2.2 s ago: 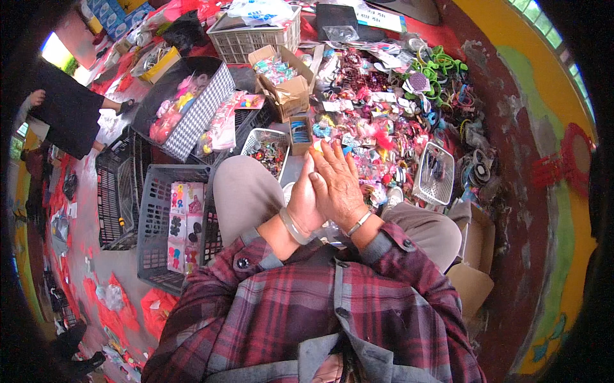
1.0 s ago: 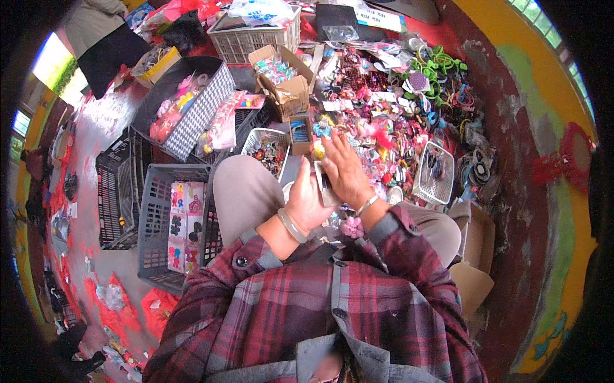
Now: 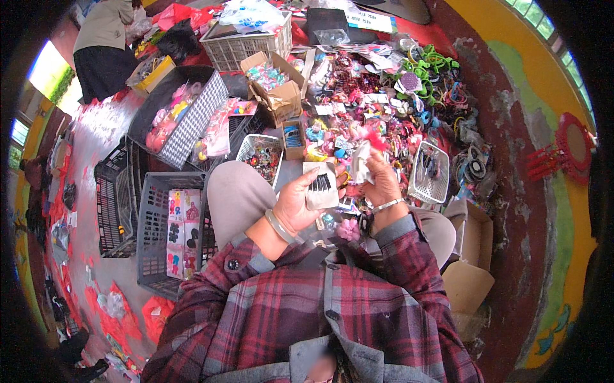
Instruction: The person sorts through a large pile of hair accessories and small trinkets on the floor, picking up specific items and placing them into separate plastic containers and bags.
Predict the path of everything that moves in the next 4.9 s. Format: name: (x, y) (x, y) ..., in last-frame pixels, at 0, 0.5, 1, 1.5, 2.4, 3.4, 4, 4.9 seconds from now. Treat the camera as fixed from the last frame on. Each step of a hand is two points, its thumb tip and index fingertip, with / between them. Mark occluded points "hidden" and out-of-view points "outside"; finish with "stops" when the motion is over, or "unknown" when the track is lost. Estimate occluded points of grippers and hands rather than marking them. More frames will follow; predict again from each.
small white card of black hairpins: (320, 185) (322, 182) (319, 172) (255, 151) hidden hidden hidden hidden
crumpled white wiping cloth: (361, 165) (325, 161) (352, 136) (392, 179) (398, 183) (396, 186) (393, 186) (421, 191)
left hand: (315, 166)/(333, 163) (306, 163)/(329, 157) (293, 151)/(320, 147) (252, 145)/(255, 140) (288, 132)/(290, 131) (291, 132)/(291, 134) (289, 138)/(290, 139) (287, 131)/(289, 127)
right hand: (367, 156)/(361, 144) (332, 159)/(326, 148) (350, 143)/(346, 132) (392, 171)/(386, 170) (399, 176)/(394, 178) (398, 179)/(392, 182) (395, 178)/(389, 183) (424, 181)/(417, 178)

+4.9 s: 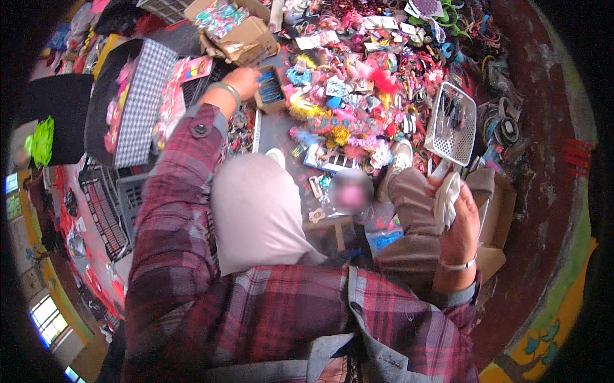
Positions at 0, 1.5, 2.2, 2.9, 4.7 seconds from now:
blue-bordered Bob Pin packet: (329, 159) (317, 151) (316, 179) (336, 180) (334, 177)
left hand: (256, 85)/(259, 77) (305, 145)/(308, 143) (275, 160)/(291, 144) (322, 190)/(331, 182) (301, 175)/(308, 150)
right hand: (454, 187)/(444, 176) (440, 200)/(439, 182) (375, 202)/(364, 194) (366, 213)/(362, 212) (379, 198)/(374, 200)

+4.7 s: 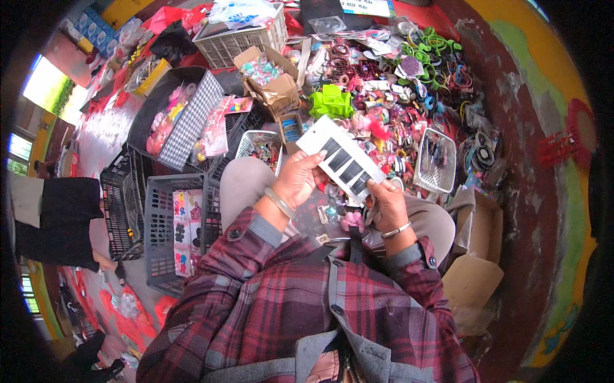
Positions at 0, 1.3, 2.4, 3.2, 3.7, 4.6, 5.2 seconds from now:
blue-bordered Bob Pin packet: (342, 160) (348, 184) (342, 185) (347, 164) (346, 182) (349, 200) (316, 169)
left hand: (322, 154)/(326, 143) (338, 180)/(352, 168) (332, 175)/(343, 165) (343, 179)/(355, 162) (332, 182)/(346, 166) (331, 181)/(341, 186) (285, 147)/(303, 141)
right hand: (371, 181)/(368, 184) (364, 213)/(360, 198) (378, 187)/(371, 178) (355, 198)/(352, 181) (362, 181)/(364, 166) (379, 162)/(381, 157) (376, 177)/(371, 173)

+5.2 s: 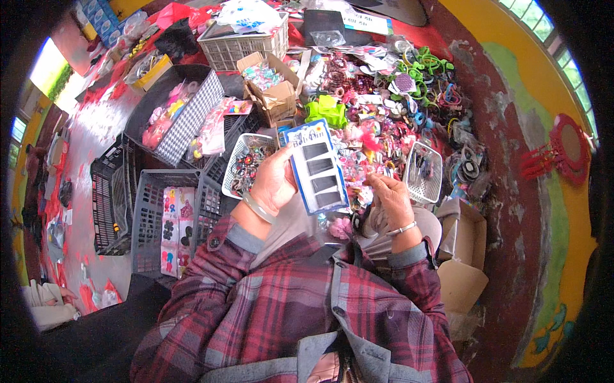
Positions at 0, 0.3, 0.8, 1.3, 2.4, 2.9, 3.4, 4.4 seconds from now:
crumpled white wiping cloth: (374, 220) (361, 220) (355, 217) (362, 216) (357, 216) (358, 220) (364, 214) (361, 222)
blue-bordered Bob Pin packet: (318, 168) (309, 160) (313, 161) (314, 159) (328, 175) (326, 176) (330, 162) (324, 172)
left hand: (291, 145)/(307, 141) (280, 140)/(296, 135) (315, 165)/(318, 147) (318, 176)/(325, 152) (310, 165)/(319, 163) (308, 166)/(313, 163) (305, 172)/(311, 162) (305, 153)/(320, 145)
right hand: (372, 179)/(367, 176) (350, 187)/(343, 187) (347, 185)/(343, 192) (353, 183)/(348, 176) (346, 189)/(343, 190) (345, 189)/(344, 190) (364, 174)/(355, 171) (350, 198)/(342, 189)

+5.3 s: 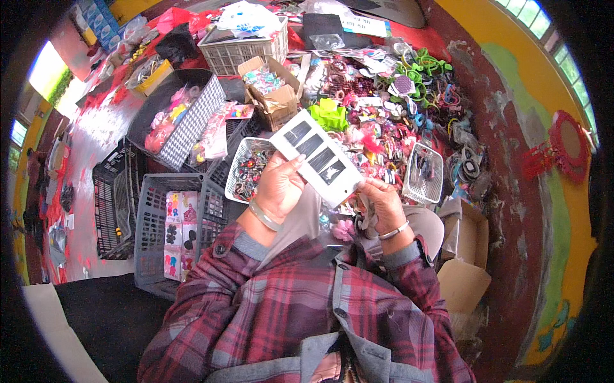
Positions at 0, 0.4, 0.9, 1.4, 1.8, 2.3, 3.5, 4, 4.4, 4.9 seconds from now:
crumpled white wiping cloth: (367, 216) (376, 218) (385, 215) (381, 219) (380, 216) (383, 215) (375, 222) (362, 224) (363, 226) (373, 224)
blue-bordered Bob Pin packet: (317, 158) (324, 164) (337, 179) (335, 168) (335, 165) (344, 174) (315, 151) (326, 158) (335, 169) (338, 169)
left hand: (300, 156)/(300, 136) (299, 157)/(302, 141) (306, 168)/(313, 157) (302, 163)/(307, 158) (301, 162)/(306, 158) (305, 169)/(307, 173) (319, 164)/(328, 153) (332, 180)/(339, 168) (300, 154)/(309, 142) (300, 159)/(304, 154)
right hand: (362, 183)/(356, 184) (371, 182)/(368, 182) (384, 177)/(383, 183) (376, 183)/(373, 185) (378, 181)/(374, 188) (385, 186)/(379, 187) (371, 186)/(369, 179) (355, 190)/(355, 198) (362, 199)/(359, 202) (371, 190)/(365, 190)

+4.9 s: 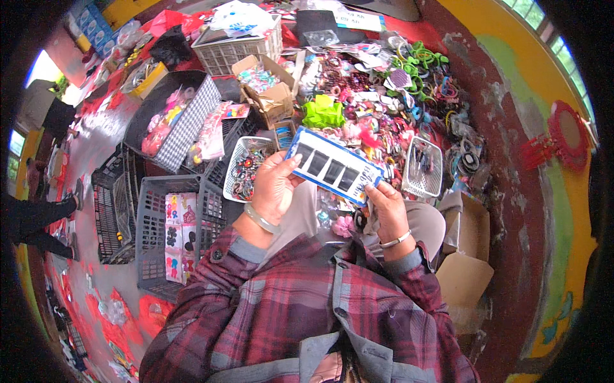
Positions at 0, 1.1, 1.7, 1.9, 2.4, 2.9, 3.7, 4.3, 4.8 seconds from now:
crumpled white wiping cloth: (371, 220) (388, 216) (381, 218) (381, 219) (380, 224) (381, 221) (385, 220) (379, 219) (376, 222)
blue-bordered Bob Pin packet: (334, 166) (341, 167) (351, 165) (351, 165) (343, 190) (340, 190) (344, 195) (346, 193) (352, 198)
left hand: (295, 156)/(299, 152) (293, 156)/(300, 155) (301, 156)/(311, 156) (301, 156)/(312, 153) (318, 170)/(323, 168) (327, 182)/(327, 184) (332, 190)/(338, 189) (339, 184)/(341, 186) (342, 185)/(347, 189)
right hand: (369, 186)/(362, 185) (394, 182)/(384, 182) (386, 185)/(376, 186) (386, 185)/(377, 185) (384, 196)/(375, 200) (382, 195)/(375, 201) (378, 188)/(382, 198) (372, 189)/(367, 187) (366, 192)/(363, 191)

